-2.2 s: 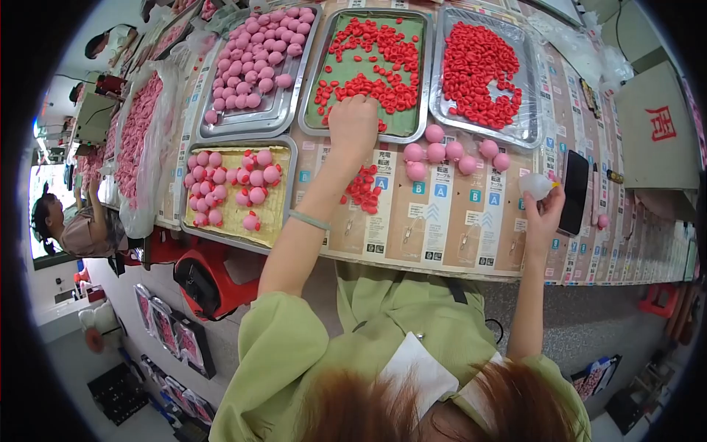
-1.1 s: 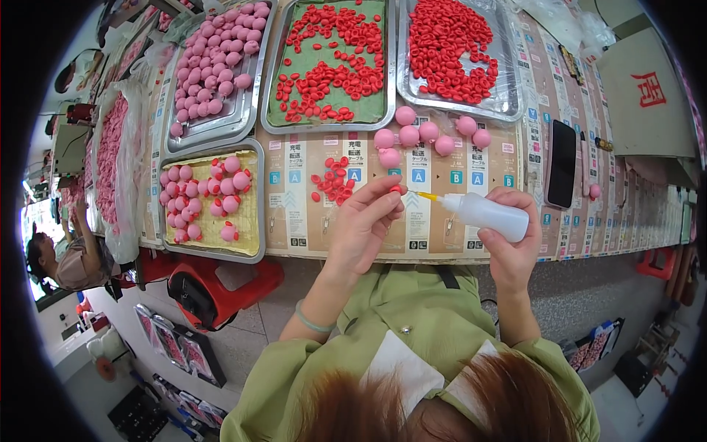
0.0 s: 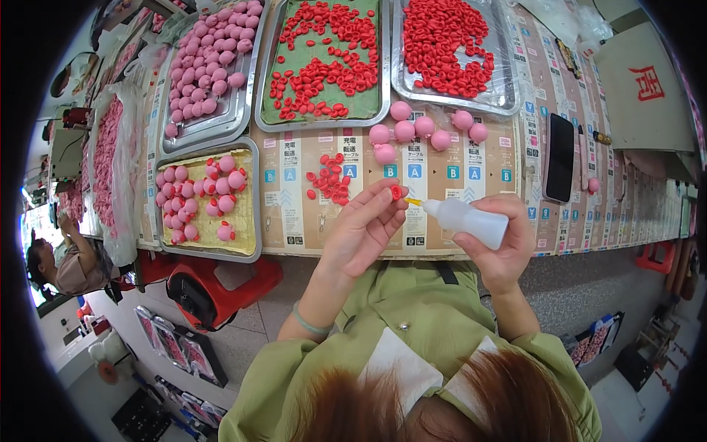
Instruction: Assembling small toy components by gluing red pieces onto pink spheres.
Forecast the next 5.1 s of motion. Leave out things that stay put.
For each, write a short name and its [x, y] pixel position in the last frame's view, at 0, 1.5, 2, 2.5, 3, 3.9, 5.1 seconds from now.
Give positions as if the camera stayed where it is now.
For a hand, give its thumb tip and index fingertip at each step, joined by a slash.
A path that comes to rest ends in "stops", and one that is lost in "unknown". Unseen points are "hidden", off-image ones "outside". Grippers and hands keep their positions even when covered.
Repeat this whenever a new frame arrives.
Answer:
white glue bottle with yellow nozzle: [470, 222] [534, 164] stops
small red plastic piece: [397, 192] [392, 192] [418, 197] [418, 202] [418, 206] hidden [441, 233]
pink toy sphere: [478, 131] [480, 150] [437, 199] [434, 204] [431, 212] [436, 218] [431, 221]
left hand: [381, 192]/[390, 180] [383, 199]/[387, 183] [413, 207]/[415, 189] [412, 210]/[414, 193] [412, 216]/[411, 203] [405, 205]/[443, 210] [446, 238]/[435, 199]
right hand: [457, 235]/[482, 209] [476, 153]/[486, 129] [439, 214]/[440, 183] [432, 221]/[435, 191] [426, 233]/[431, 200] [435, 232]/[443, 206] [428, 241]/[437, 204]

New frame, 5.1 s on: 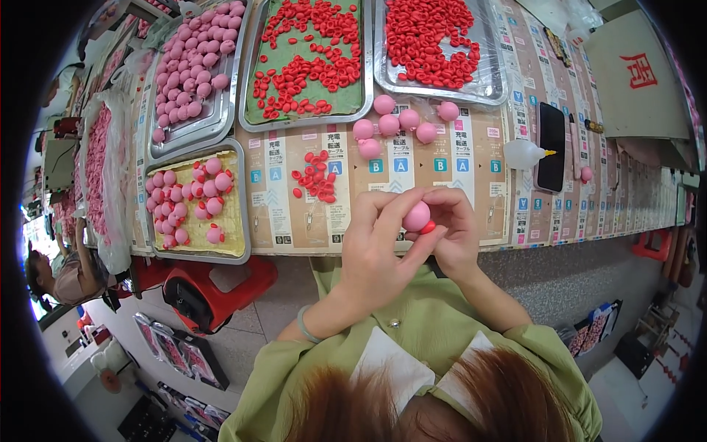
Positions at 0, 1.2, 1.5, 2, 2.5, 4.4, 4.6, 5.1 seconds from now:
white glue bottle with yellow nozzle: [523, 154] [522, 154] [510, 170] [463, 203] [450, 205] [504, 143] stops
small red plastic piece: [428, 228] [447, 152] [447, 152] [447, 152] [447, 152] [435, 169] [431, 178] [425, 181]
pink toy sphere: [416, 217] [446, 163] [446, 163] [446, 163] [446, 163] [429, 182] [422, 190] [417, 194]
small red plastic piece: hidden hidden [383, 177] [380, 180] [382, 180] [400, 187] stops
left hand: [432, 233]/[419, 193] [341, 165]/[342, 153] [370, 180]/[379, 164] [364, 183]/[376, 168] [366, 184]/[379, 171] [389, 193]/[390, 174] [391, 194]/[390, 176] [398, 200]/[401, 183]
right hand: [414, 236]/[422, 198] [506, 152]/[534, 138] [496, 170]/[509, 144] [442, 221]/[472, 187] [434, 222]/[463, 194] [437, 196]/[435, 162] [427, 209]/[432, 167] [425, 210]/[424, 175]

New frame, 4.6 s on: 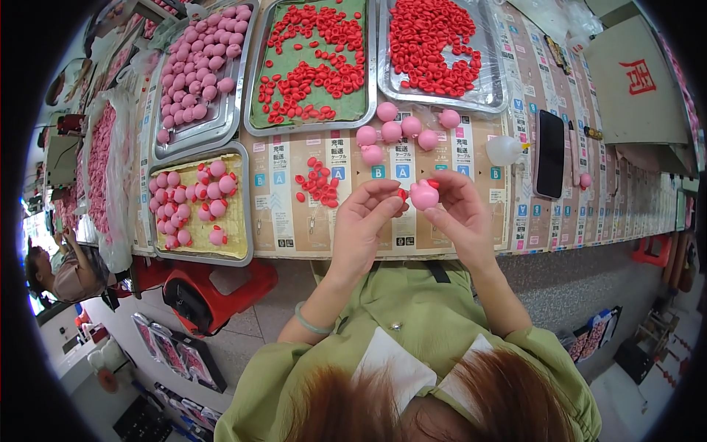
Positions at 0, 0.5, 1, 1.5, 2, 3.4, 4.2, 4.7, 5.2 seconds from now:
small red plastic piece: [433, 183] [427, 187] [433, 188] [426, 199] [425, 195] [422, 204] hidden hidden [374, 228]
pink toy sphere: [424, 196] [420, 199] [424, 201] [424, 213] [422, 211] [434, 219] [399, 203] [397, 206] [385, 218]
small red plastic piece: [402, 194] [403, 197] [410, 200] [409, 208] [408, 216] [428, 227] [393, 213] [403, 206] [398, 217]
slim pointed craft tool: [574, 152] [574, 152] [574, 152] [574, 152] [574, 152] [574, 152] [578, 147] [551, 177] [439, 227]
left hand: [393, 199]/[393, 181] [400, 205]/[404, 188] [405, 209]/[407, 189] [401, 220]/[404, 204] [398, 201]/[431, 198] [411, 218]/[429, 203] [384, 205]/[391, 177] [406, 211]/[407, 186] [409, 229]/[400, 199]
right hand: [428, 214]/[434, 174] [427, 215]/[426, 181] [433, 216]/[432, 180] [428, 229]/[427, 188] [428, 227]/[428, 189] [422, 246]/[423, 196] [578, 152]/[582, 148] [546, 203]/[537, 185] [455, 247]/[450, 218]

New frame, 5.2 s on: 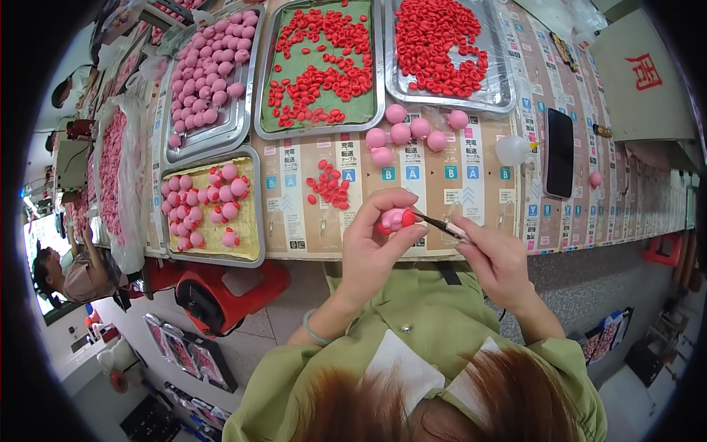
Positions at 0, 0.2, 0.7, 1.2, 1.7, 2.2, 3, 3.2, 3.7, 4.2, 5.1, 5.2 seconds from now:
small red plastic piece: [383, 229] [384, 229] [379, 227] [377, 225] [375, 225] [378, 227] [377, 224] [376, 223] [375, 222] [397, 244] [399, 240] [402, 234]
pink toy sphere: [394, 219] [393, 219] [389, 217] [386, 215] [386, 215] [387, 217] [384, 208] [364, 209] [386, 210] [414, 233] [412, 229] [415, 225]
small red plastic piece: [408, 218] [408, 217] [404, 214] [402, 211] [401, 212] [403, 212] [398, 208] [398, 209] [399, 212] [431, 240] [426, 238] [429, 233]
slim pointed craft tool: [447, 228] [447, 228] [443, 226] [444, 226] [443, 227] [446, 228] [492, 210] [596, 178] [587, 147] [582, 156] stops
left hand: [419, 230]/[410, 200] [419, 229]/[409, 201] [415, 223]/[405, 201] [415, 223]/[403, 200] [412, 224]/[402, 201] [416, 225]/[404, 202] [404, 213]/[398, 192] [379, 208]/[378, 190] [413, 230]/[397, 188] [437, 241]/[418, 191] [434, 240]/[427, 209] [435, 236]/[428, 205]
right hand: [464, 247]/[460, 218] [464, 247]/[458, 218] [458, 245]/[452, 220] [458, 243]/[451, 221] [459, 242]/[454, 220] [461, 241]/[456, 219] [491, 227]/[490, 209] [582, 194]/[574, 185] [587, 156]/[591, 151] [472, 210]/[458, 199] [433, 215]/[409, 209] [437, 214]/[417, 205]

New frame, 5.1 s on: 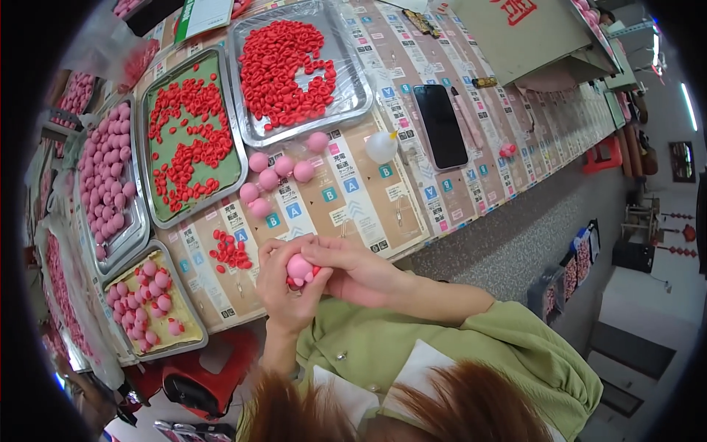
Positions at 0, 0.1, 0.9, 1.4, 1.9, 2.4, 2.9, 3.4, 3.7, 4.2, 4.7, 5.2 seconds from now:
white glue bottle with yellow nozzle: [381, 147] [381, 147] [381, 147] [381, 147] [381, 147] [386, 143] [335, 231] [325, 249] [324, 246] [331, 240] [389, 137] [381, 140]
pink toy sphere: [299, 267] [300, 263] [156, 293] hidden hidden hidden hidden hidden hidden hidden hidden hidden
pink toy sphere with red pieces: [508, 151] [508, 151] [421, 77] [369, 84] stops
small red plastic piece: hidden hidden hidden hidden hidden [189, 178] [262, 231] [270, 241] [272, 242] [273, 241] [252, 245] [272, 240]
left hand: [327, 268]/[305, 244] [327, 264]/[305, 239] [160, 287]/[147, 288] [168, 264]/[152, 257] [142, 257]/[131, 251] [194, 181]/[194, 173] [251, 239]/[255, 217] [255, 246]/[264, 229] [258, 248]/[266, 230] [257, 248]/[267, 229] [246, 256]/[246, 233] [265, 248]/[268, 228]
right hand: [310, 248]/[290, 251] [313, 246]/[296, 244] [422, 81]/[422, 63] [436, 87]/[439, 68] [433, 144]/[441, 120] [377, 149]/[388, 123] [344, 250]/[345, 207] [329, 272]/[343, 223] [327, 268]/[340, 221] [338, 255]/[354, 211] [395, 144]/[412, 125] [333, 156]/[327, 135]

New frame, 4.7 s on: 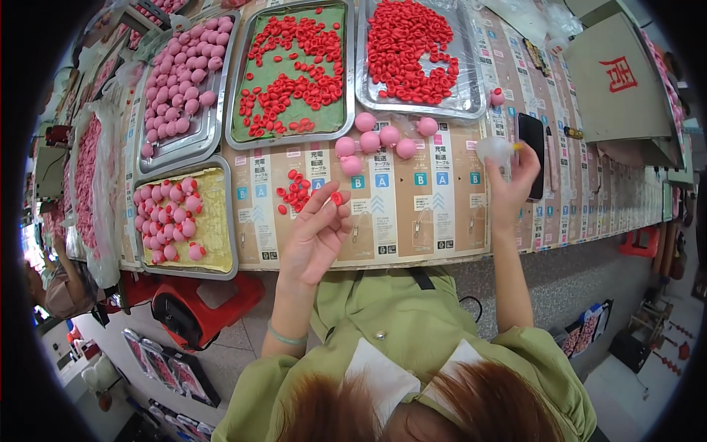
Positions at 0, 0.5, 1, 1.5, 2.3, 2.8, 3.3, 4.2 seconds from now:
small red plastic piece: [337, 199] [359, 201] [382, 188] [380, 191] [379, 197] [381, 200] [394, 213] [419, 245]
pink toy sphere: [428, 126] [442, 137] [410, 184] [405, 195] [396, 200] [396, 203] [411, 213] [404, 233]
left hand: [328, 207]/[334, 184] [351, 206]/[359, 189] [369, 192]/[377, 183] [366, 195]/[376, 184] [375, 207]/[374, 192] [376, 212]/[374, 198] [387, 223]/[383, 187] [419, 251]/[405, 210]
right hand: [496, 160]/[516, 149] [441, 147]/[442, 126] [414, 194]/[412, 166] [403, 209]/[408, 175] [399, 211]/[400, 187] [393, 222]/[402, 189] [404, 233]/[415, 199] [391, 254]/[417, 221]

